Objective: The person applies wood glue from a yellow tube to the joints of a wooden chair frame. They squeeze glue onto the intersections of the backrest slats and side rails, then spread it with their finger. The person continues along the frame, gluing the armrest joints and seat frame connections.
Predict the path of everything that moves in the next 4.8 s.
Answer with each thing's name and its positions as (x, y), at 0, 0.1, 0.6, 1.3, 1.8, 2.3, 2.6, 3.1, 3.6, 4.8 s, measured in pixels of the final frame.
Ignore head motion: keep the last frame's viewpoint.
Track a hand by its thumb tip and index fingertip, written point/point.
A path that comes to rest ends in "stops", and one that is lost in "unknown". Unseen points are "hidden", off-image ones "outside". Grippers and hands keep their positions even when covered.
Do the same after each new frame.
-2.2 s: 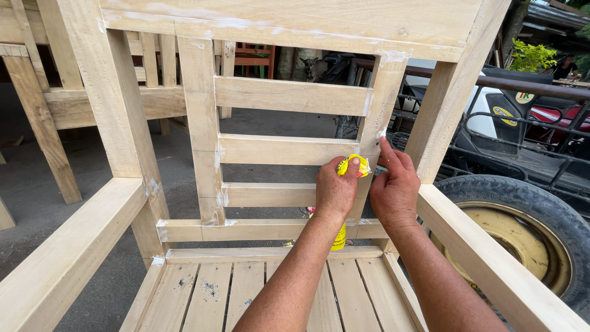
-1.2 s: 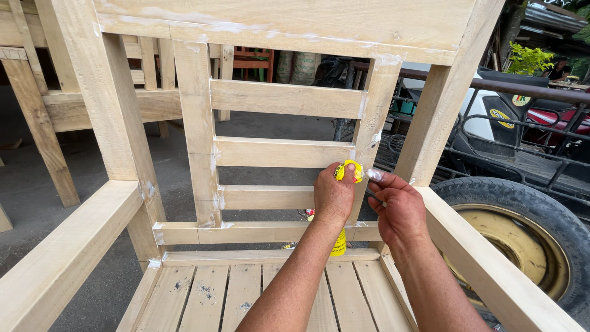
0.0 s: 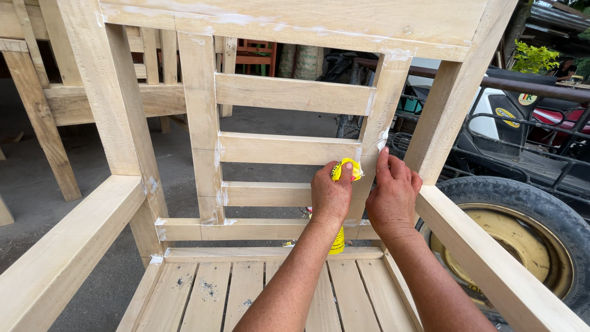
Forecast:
yellow glue tube: (345, 173) (344, 173) (344, 176) (342, 178) (342, 179) (343, 177) (343, 178) (341, 179) (342, 179) (337, 193)
left hand: (350, 162)/(341, 165) (350, 164)/(340, 167) (349, 166)/(338, 168) (348, 169)/(338, 171) (346, 169)/(335, 171) (349, 169)/(337, 170) (348, 169)/(337, 169) (346, 171)/(336, 172) (347, 171)/(344, 174) (344, 185)/(339, 187)
right hand: (381, 183)/(384, 148) (382, 183)/(382, 147) (382, 181)/(379, 141) (381, 184)/(372, 147) (379, 190)/(368, 149) (385, 188)/(378, 142) (387, 179)/(379, 133) (387, 172)/(392, 141) (378, 176)/(376, 151) (383, 204)/(389, 186)

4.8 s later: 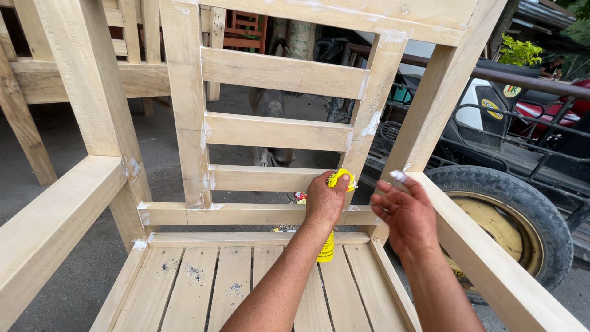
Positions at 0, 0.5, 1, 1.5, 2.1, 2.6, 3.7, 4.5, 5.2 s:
yellow glue tube: (339, 183) (336, 176) (355, 166) (359, 167) (352, 160) (355, 159) (353, 160) (356, 162) (353, 168)
left hand: (348, 174)/(341, 177) (345, 169)/(331, 168) (366, 158)/(358, 159) (372, 158)/(360, 157) (364, 152)/(350, 151) (368, 152)/(356, 153) (364, 154)/(349, 153) (369, 155)/(352, 154) (365, 163)/(348, 160)
right hand: (391, 196)/(396, 176) (390, 180)/(421, 170) (382, 168)/(417, 170) (382, 170)/(428, 174) (385, 177)/(431, 168) (377, 182)/(424, 168) (387, 180)/(424, 173) (390, 174)/(421, 169) (383, 178)/(392, 167)

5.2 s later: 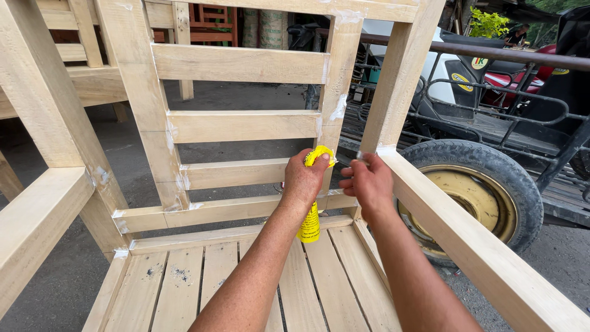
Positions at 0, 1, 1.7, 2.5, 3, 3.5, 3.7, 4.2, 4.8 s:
yellow glue tube: (318, 159) (320, 235) (300, 266) (294, 267) (295, 264) (295, 258) stops
left hand: (328, 153)/(313, 151) (318, 215)/(323, 208) (311, 221)/(313, 225) (302, 224)/(305, 225) (304, 221)/(307, 228) (298, 217)/(305, 223) stops
right hand: (350, 165)/(360, 152) (317, 243)/(315, 233) (325, 245)/(324, 228) (311, 247)/(308, 231) (340, 236)/(355, 224) (332, 231)/(348, 218) (327, 229)/(347, 215) (323, 230)/(331, 223) (328, 231)/(348, 216)

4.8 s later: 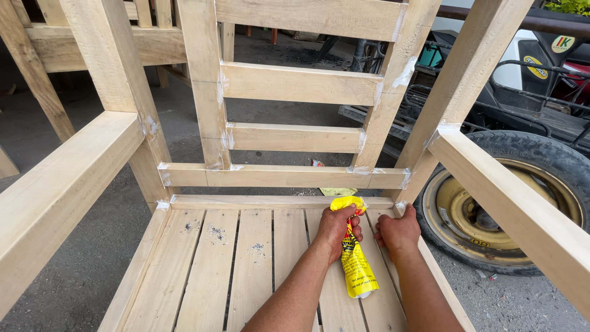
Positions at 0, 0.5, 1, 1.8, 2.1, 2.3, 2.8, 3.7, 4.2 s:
yellow glue tube: (350, 244) (357, 242) (356, 246) (351, 249) (351, 248) (349, 248) (360, 242) stops
left hand: (360, 198)/(366, 205) (378, 209)/(374, 204) (373, 201)/(369, 209) (366, 197)/(363, 205) (363, 197)/(359, 205) (360, 198)/(354, 206) (374, 197)/(371, 197) stops
right hand: (382, 218)/(407, 205) (382, 216)/(394, 206) (385, 222)/(380, 208) (380, 228)/(370, 215) (380, 228)/(371, 216) (380, 228)/(371, 216) (410, 219)/(397, 202) (397, 223)/(386, 207) (393, 221)/(383, 200)

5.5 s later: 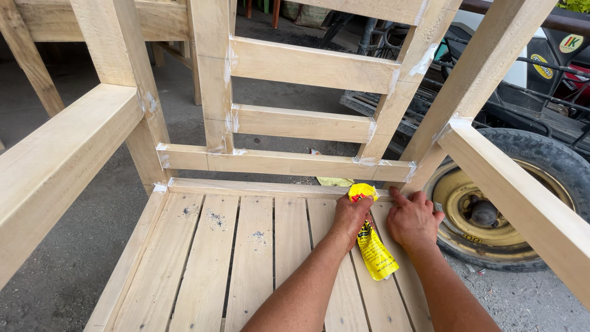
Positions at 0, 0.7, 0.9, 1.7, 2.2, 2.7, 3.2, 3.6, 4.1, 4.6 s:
yellow glue tube: (367, 231) (371, 234) (371, 234) (373, 233) (371, 231) (388, 251) (400, 300) (392, 314) (377, 307) (382, 318)
left hand: (381, 187)/(379, 191) (385, 189)/(383, 192) (385, 190)/(382, 193) (385, 189)/(382, 189) (383, 184)/(382, 187) (416, 201)/(412, 192) (406, 260)/(405, 261) (409, 277)/(412, 272) (384, 253)/(394, 251) (405, 261)/(400, 260)
right hand: (394, 209)/(393, 188) (396, 211)/(398, 191) (398, 214)/(399, 195) (391, 179)/(387, 160) (399, 199)/(398, 183) (388, 236)/(386, 224) (397, 280)/(387, 300) (389, 287)/(384, 302) (402, 277)/(407, 258) (406, 279)/(398, 257)

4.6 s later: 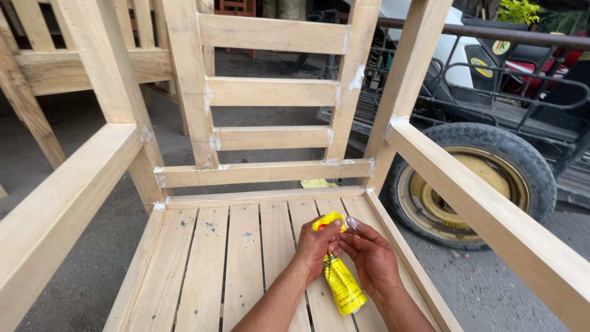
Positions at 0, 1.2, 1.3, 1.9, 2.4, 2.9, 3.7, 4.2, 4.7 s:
yellow glue tube: (332, 263) outside outside outside outside outside outside outside outside
left hand: (344, 215)/(344, 218) (496, 327)/outside outside outside outside outside outside outside outside
right hand: (356, 237)/(350, 221) outside outside outside outside outside outside outside outside

